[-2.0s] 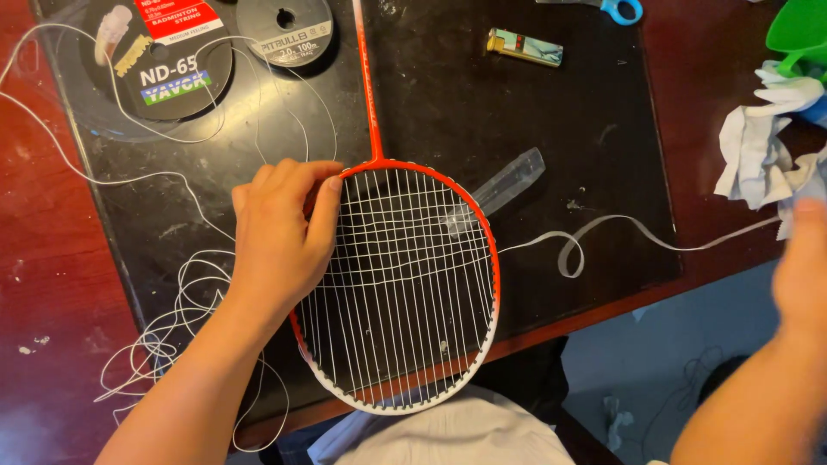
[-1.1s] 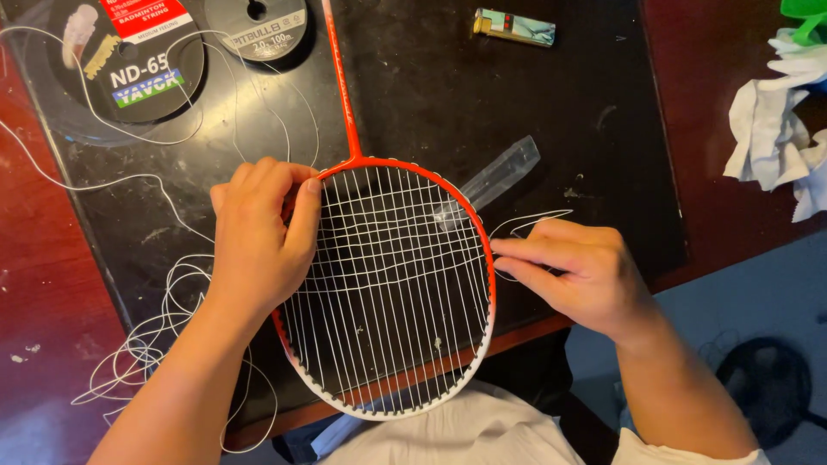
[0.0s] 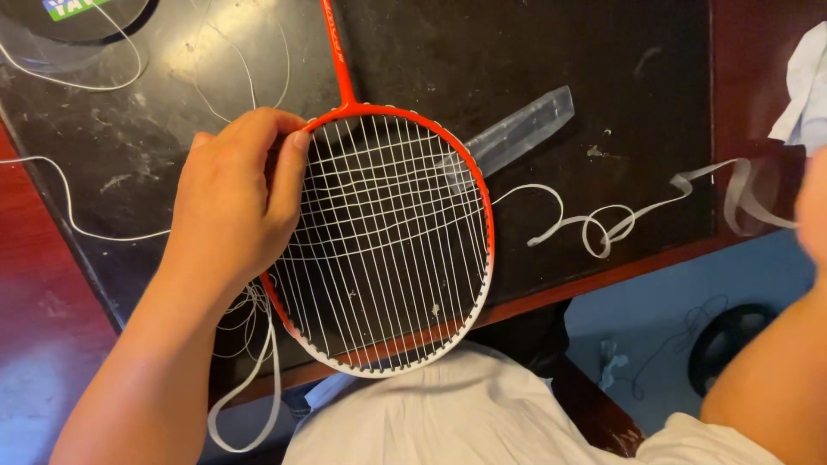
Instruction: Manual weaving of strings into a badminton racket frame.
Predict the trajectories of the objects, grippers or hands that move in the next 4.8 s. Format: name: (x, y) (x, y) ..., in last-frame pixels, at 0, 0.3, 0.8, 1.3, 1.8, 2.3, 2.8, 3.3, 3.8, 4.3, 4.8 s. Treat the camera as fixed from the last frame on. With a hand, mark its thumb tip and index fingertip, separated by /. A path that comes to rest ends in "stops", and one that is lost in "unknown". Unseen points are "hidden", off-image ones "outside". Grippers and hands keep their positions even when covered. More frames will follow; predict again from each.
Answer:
red and white badminton racket: (372, 222) (376, 223) (380, 225) (382, 226) (381, 227) (380, 229) (386, 234) (407, 223) (461, 192) (466, 197) (477, 186)
loose white racket string: (524, 216) (524, 218) (538, 239) (547, 229) (547, 229) (625, 177) (588, 276) (230, 330) (163, 287) (202, 269) (219, 293)
clear plastic sleeve: (510, 137) (510, 137) (513, 177) (517, 165) (678, 63) stops
left hand: (306, 141)/(303, 141) (304, 141)/(299, 139) (297, 132)/(292, 128) (296, 129)/(292, 125) (298, 133)/(294, 129) (295, 135)/(292, 128) (305, 144)/(308, 142) (274, 164)/(280, 145) (130, 306)/(124, 298) (294, 340)/(235, 295) (205, 313)/(217, 316)

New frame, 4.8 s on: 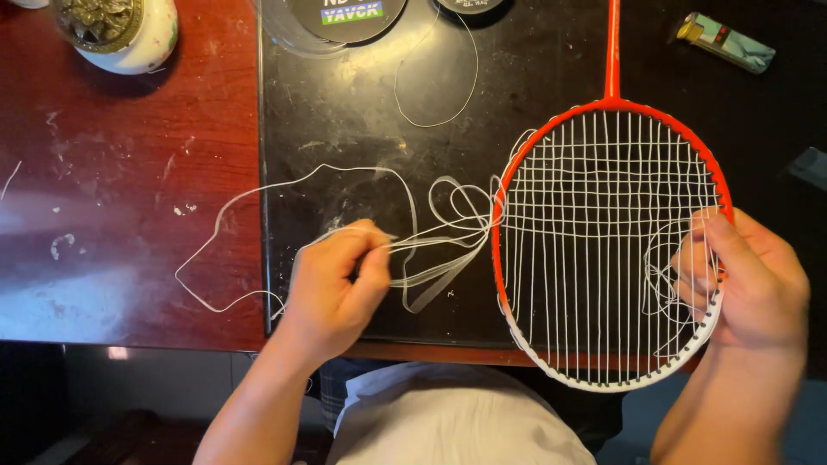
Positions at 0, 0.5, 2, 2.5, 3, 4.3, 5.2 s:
red and white badminton racket: (611, 227) (613, 217) (543, 226) (554, 224) (556, 222) (564, 222) (563, 220)
loose white racket string: (407, 242) (247, 217) (727, 327) (684, 254) (714, 276) (720, 318) hidden
left hand: (386, 254)/(388, 261) (26, 267)/(51, 273) (449, 273)/(462, 266) (446, 262)/(463, 258) (442, 259)/(462, 258) (452, 259)/(470, 257) (452, 262)/(470, 258)
right hand: (717, 219)/(696, 237) (724, 217)/(701, 225) outside (682, 257)/(685, 245) outside outside unknown

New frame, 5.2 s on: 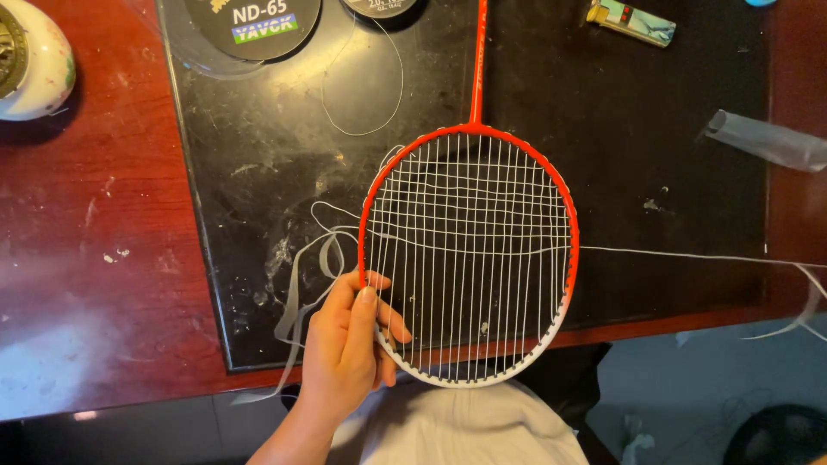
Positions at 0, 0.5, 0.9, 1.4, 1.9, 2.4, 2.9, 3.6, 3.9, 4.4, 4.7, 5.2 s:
loose white racket string: hidden hidden (588, 262) (671, 253) (585, 247) (681, 234) (696, 212) (648, 232) (648, 232) (737, 209) (770, 203) (771, 215)
left hand: (365, 291)/(387, 283) (371, 290)/(393, 282) (366, 292)/(389, 285) (365, 289)/(389, 283) (368, 288)/(390, 282) (365, 291)/(390, 285) (367, 289)/(390, 283) (368, 292)/(385, 287) (374, 294)/(389, 291) (396, 307)/(380, 265) (417, 316)/(407, 284) (582, 369)/(589, 346)

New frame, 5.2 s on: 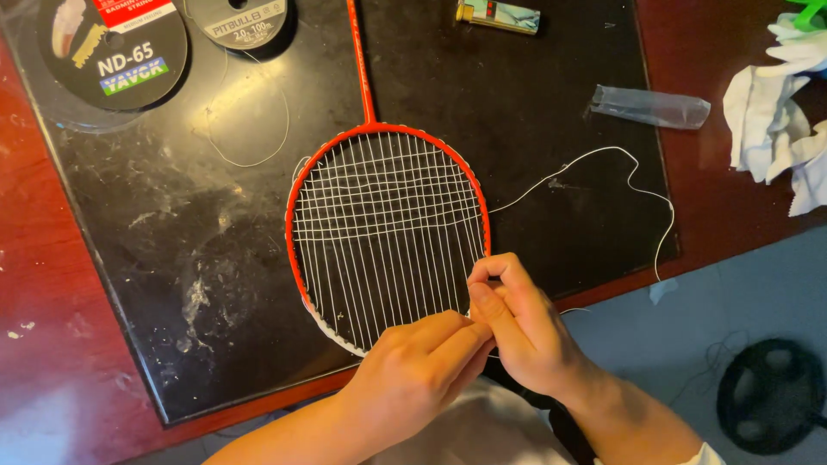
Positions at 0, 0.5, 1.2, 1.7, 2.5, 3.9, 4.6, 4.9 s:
red and white badminton racket: (385, 226) (385, 226) (373, 216) (364, 214) (370, 208) (374, 211) (377, 218) (385, 219)
loose white racket string: (631, 174) (623, 166) (608, 155) (608, 159) (608, 155) (603, 157) (609, 159) (612, 154)
left hand: (488, 352)/(488, 329) (478, 297)/(469, 291) (481, 269)/(464, 276) (475, 261)/(454, 255) (480, 240)/(459, 246) (483, 246)/(461, 249) (492, 251)/(470, 245) (486, 263)/(480, 245)
right hand: (480, 292)/(475, 285) (504, 275)/(506, 267) (502, 214)/(509, 211) (495, 217)/(500, 208) (495, 218)/(504, 212) (494, 221)/(502, 219) (486, 237)/(476, 234) (490, 234)/(480, 235)

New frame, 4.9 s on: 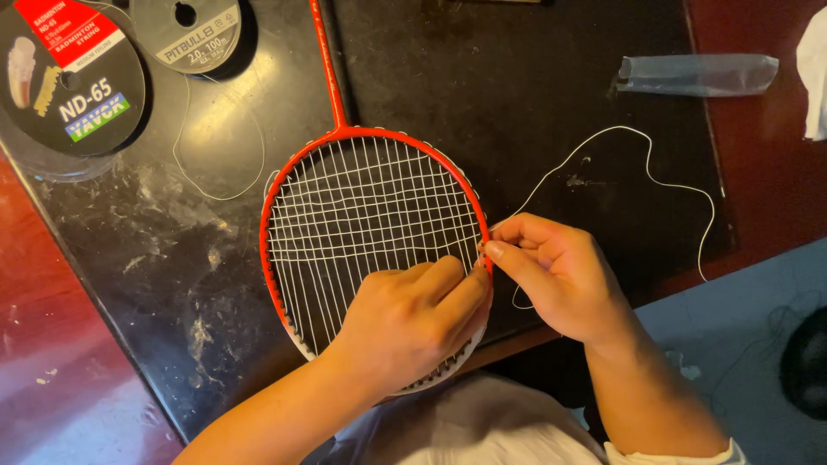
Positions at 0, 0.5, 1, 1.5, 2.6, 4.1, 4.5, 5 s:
loose white racket string: (649, 149) (643, 146) (638, 151) (633, 153) (638, 157) (610, 148) (583, 135) (576, 143)
left hand: (485, 300)/(476, 279) (477, 298)/(475, 271) (469, 272)/(457, 259) (466, 275)/(459, 260) (481, 287)/(459, 269) (464, 290)/(451, 271) (463, 287)/(446, 272) (468, 281)/(440, 266)
right hand: (495, 249)/(483, 249) (506, 246)/(489, 253) (502, 252)/(486, 251) (503, 257)/(489, 257) (511, 254)/(492, 259) (505, 248)/(493, 247) (510, 256)/(491, 244) (511, 263)/(495, 241)

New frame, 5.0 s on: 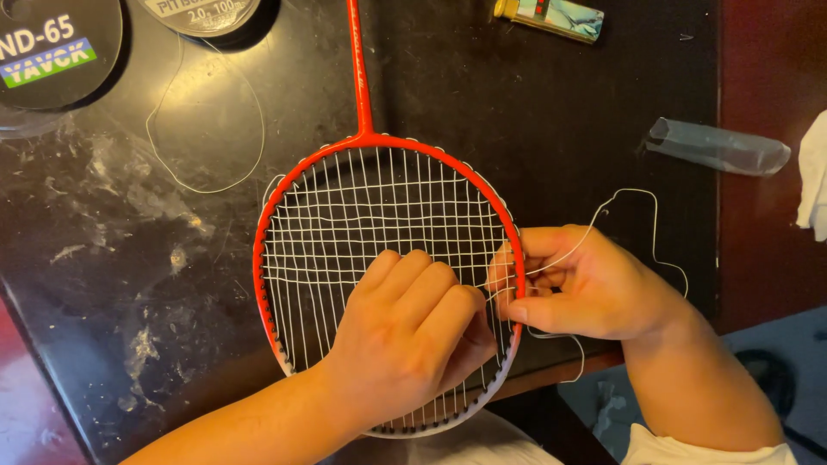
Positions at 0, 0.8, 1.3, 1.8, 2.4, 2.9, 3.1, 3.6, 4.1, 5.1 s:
red and white badminton racket: (386, 264) (386, 260) (386, 256) (389, 260) (386, 259) (394, 268) (395, 267) (394, 252) (394, 247) (402, 249)
loose white racket string: (607, 201) (610, 202) (616, 211) (613, 211) (608, 214) (620, 220) (622, 219) (625, 217) (620, 212) (616, 214)
left hand: (485, 331)/(464, 314) (499, 317)/(471, 309) (492, 318)/(464, 313) (493, 319)/(458, 318) (479, 310)/(467, 296) (455, 344)/(454, 319) (453, 348)/(453, 326) (457, 324)/(453, 300) (462, 324)/(456, 295) (455, 322)/(452, 289)
right hand: (514, 309)/(498, 283) (512, 287)/(505, 284) (510, 283)/(497, 269) (511, 288)/(509, 283) (509, 286)/(493, 271) (508, 306)/(493, 272) (507, 306)/(493, 258) (499, 289)/(496, 252) (503, 282)/(498, 248) (505, 284)/(505, 218)

